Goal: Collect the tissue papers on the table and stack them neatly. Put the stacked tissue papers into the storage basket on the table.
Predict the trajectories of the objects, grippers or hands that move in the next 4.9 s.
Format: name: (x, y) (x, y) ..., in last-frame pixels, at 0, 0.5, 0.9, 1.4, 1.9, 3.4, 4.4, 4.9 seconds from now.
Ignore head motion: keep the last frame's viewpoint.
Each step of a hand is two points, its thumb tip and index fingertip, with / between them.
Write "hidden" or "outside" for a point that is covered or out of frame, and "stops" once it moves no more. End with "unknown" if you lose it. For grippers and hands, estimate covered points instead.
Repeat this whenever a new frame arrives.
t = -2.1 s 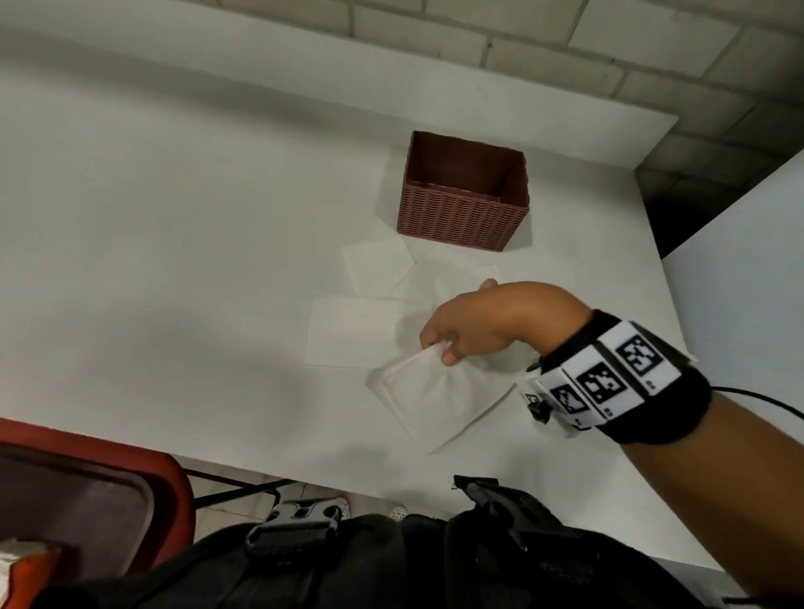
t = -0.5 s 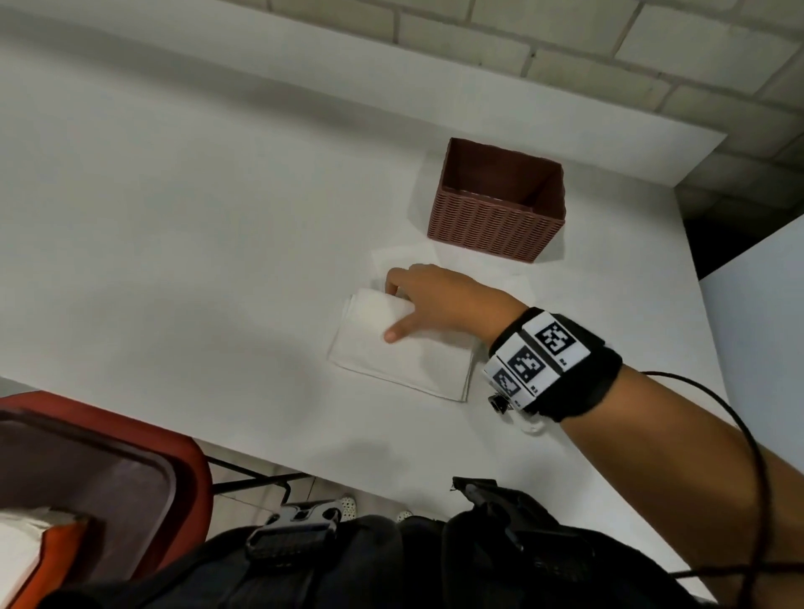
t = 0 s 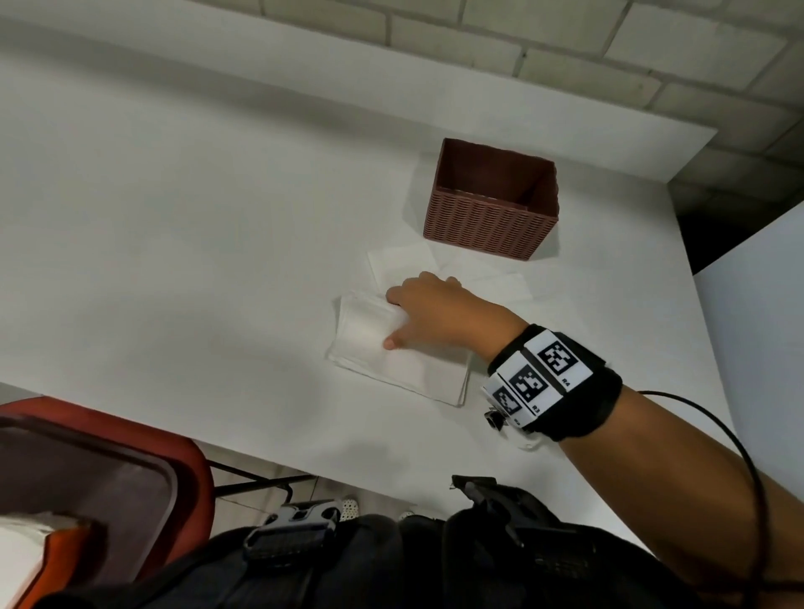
stack of white tissues: hidden (400, 295) (408, 301) (375, 254) (388, 263) (378, 262) (384, 262) (384, 259)
small bunch of white tissues: hidden hidden (562, 336) (562, 336) (562, 336) (517, 342) (511, 327) (508, 331)

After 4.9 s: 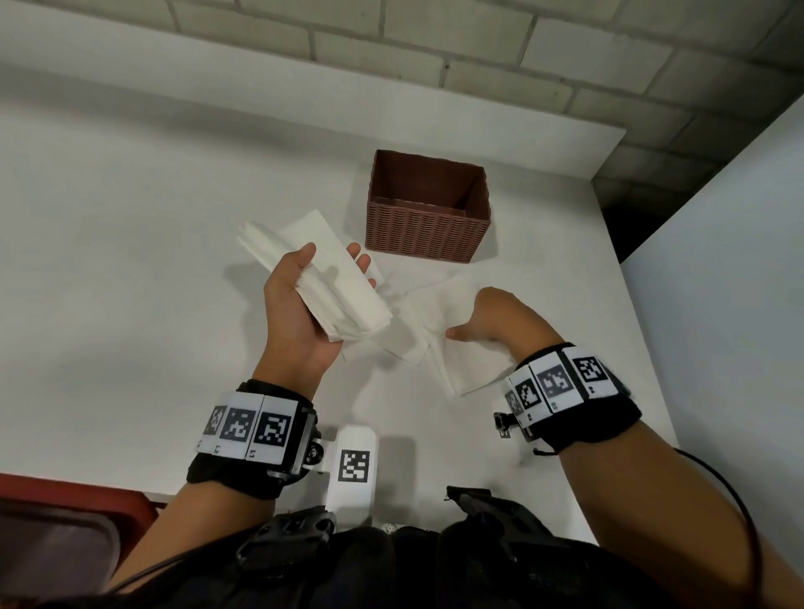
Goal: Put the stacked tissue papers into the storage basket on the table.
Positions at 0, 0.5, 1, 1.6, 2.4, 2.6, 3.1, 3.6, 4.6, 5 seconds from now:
stack of white tissues: (320, 276) (279, 262) (274, 268) (274, 272) (261, 276) (262, 280) (294, 297) (309, 308) (364, 281) (409, 316)
small bunch of white tissues: (455, 334) (482, 269) (404, 300) (403, 304) (380, 278) (378, 301) (381, 306) (373, 240) hidden hidden
left hand: (318, 246)/(338, 238) (272, 232)/(294, 224) (268, 237)/(291, 228) (272, 241)/(294, 234) (259, 251)/(282, 240) (256, 263)/(281, 244) (282, 272)/(303, 264) (303, 287)/(301, 258) (344, 273)/(338, 253) (362, 317)/(363, 283)
right hand: (442, 331)/(477, 315) (486, 259)/(488, 254) (412, 293)/(420, 301) (412, 287)/(429, 297) (380, 260)/(383, 243) (370, 281)/(377, 272) (366, 302)/(396, 278) (354, 240)/(381, 207) (386, 306)/(387, 290) (433, 342)/(436, 303)

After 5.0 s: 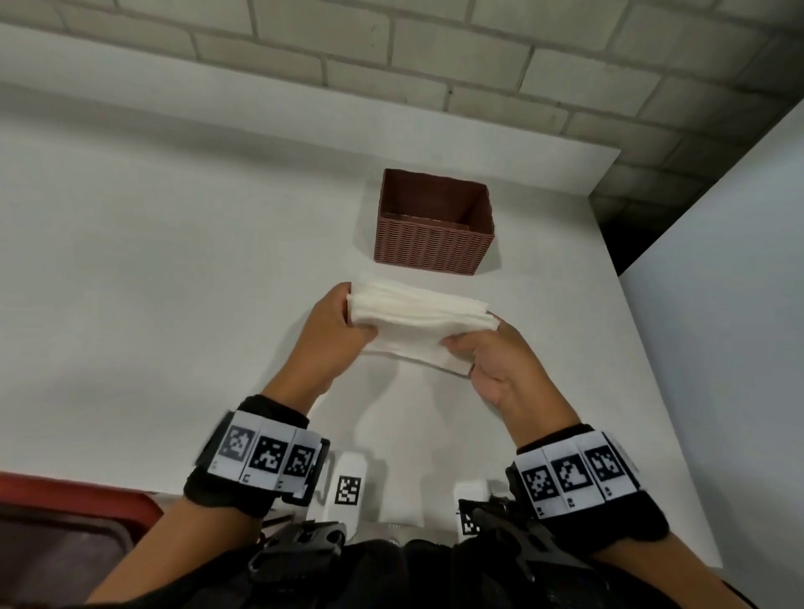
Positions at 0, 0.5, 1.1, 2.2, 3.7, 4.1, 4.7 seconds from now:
stack of white tissues: (418, 324) (415, 333) (419, 284) (422, 292) hidden hidden hidden
left hand: (374, 325)/(375, 293) (399, 357)/(365, 283) (366, 266)/(337, 212) (390, 261)/(355, 235) unknown
right hand: (441, 349)/(444, 312) (431, 363)/(448, 314) (450, 289)/(463, 258) (432, 301)/(428, 287) unknown

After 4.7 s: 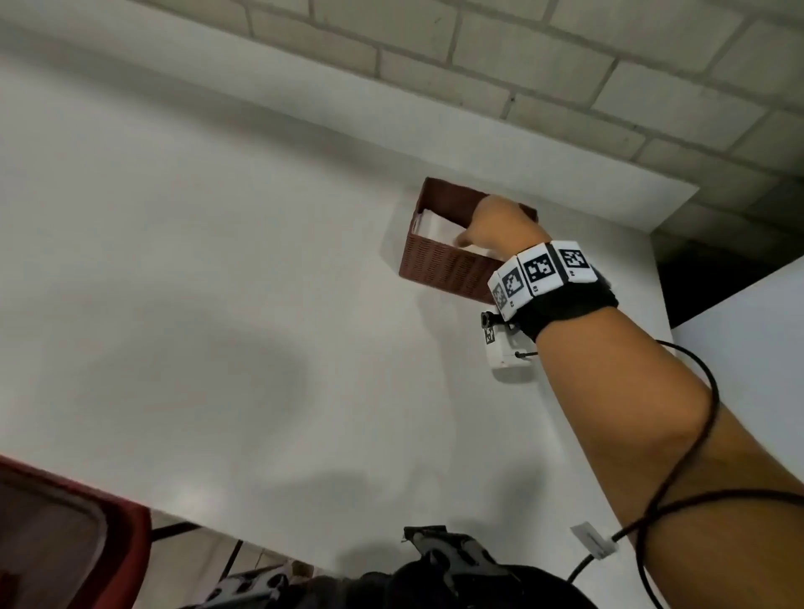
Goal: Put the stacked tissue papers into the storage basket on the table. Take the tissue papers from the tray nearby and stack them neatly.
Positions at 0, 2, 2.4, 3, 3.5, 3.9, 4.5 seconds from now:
stack of white tissues: hidden hidden hidden outside (121, 502) (342, 481) (403, 446)

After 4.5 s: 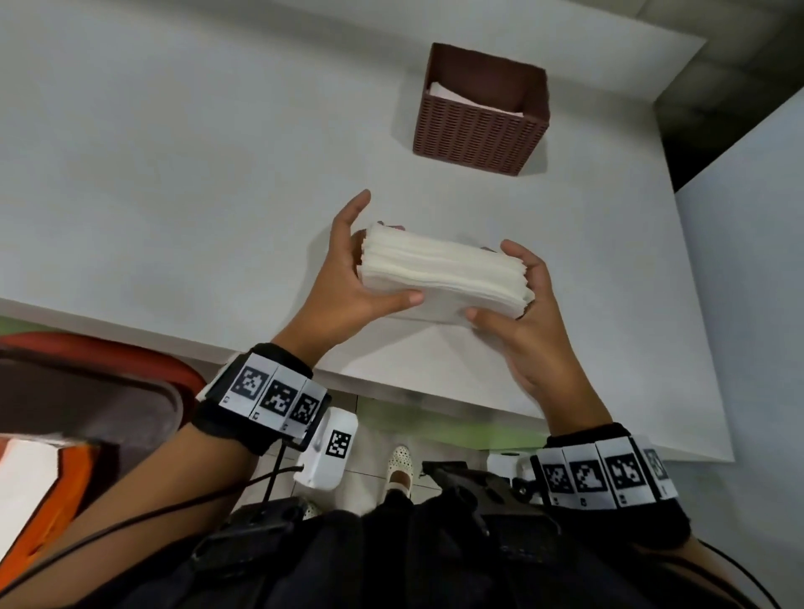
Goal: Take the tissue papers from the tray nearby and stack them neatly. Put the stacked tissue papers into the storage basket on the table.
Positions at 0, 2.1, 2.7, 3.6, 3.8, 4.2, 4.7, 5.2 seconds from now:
stack of white tissues: (443, 274) hidden hidden (475, 89) stops
stack of white tissues: (25, 483) (25, 483) (25, 483) (25, 483) (25, 483) (25, 483) outside outside

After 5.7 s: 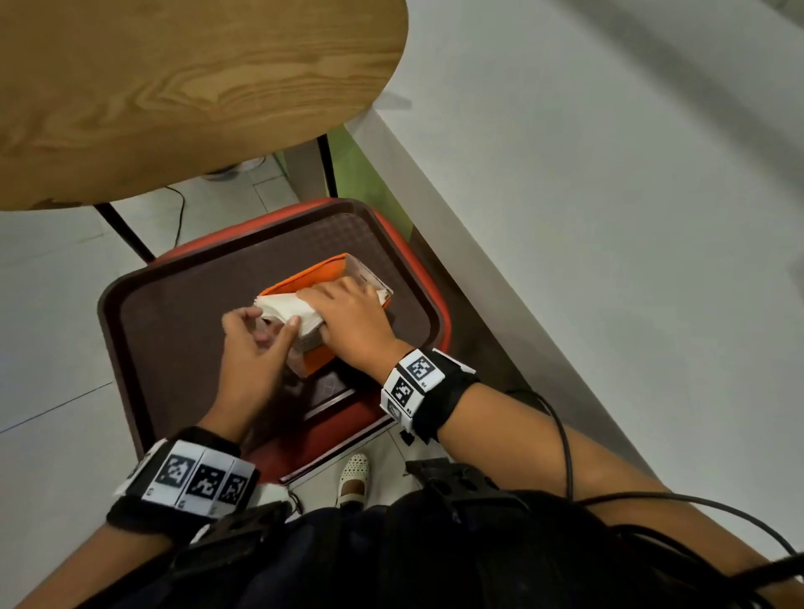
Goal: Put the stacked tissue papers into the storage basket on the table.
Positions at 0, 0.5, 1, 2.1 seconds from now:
stack of white tissues: (305, 310) (325, 244) (557, 280) outside
orange tissue wrapper: (324, 314) (323, 324) (315, 290) (315, 290)
left hand: (295, 316)/(262, 312) (298, 301)/(279, 292) (593, 219)/(620, 258) outside
right hand: (317, 319)/(299, 291) (346, 260)/(347, 231) (556, 307)/(569, 254) outside

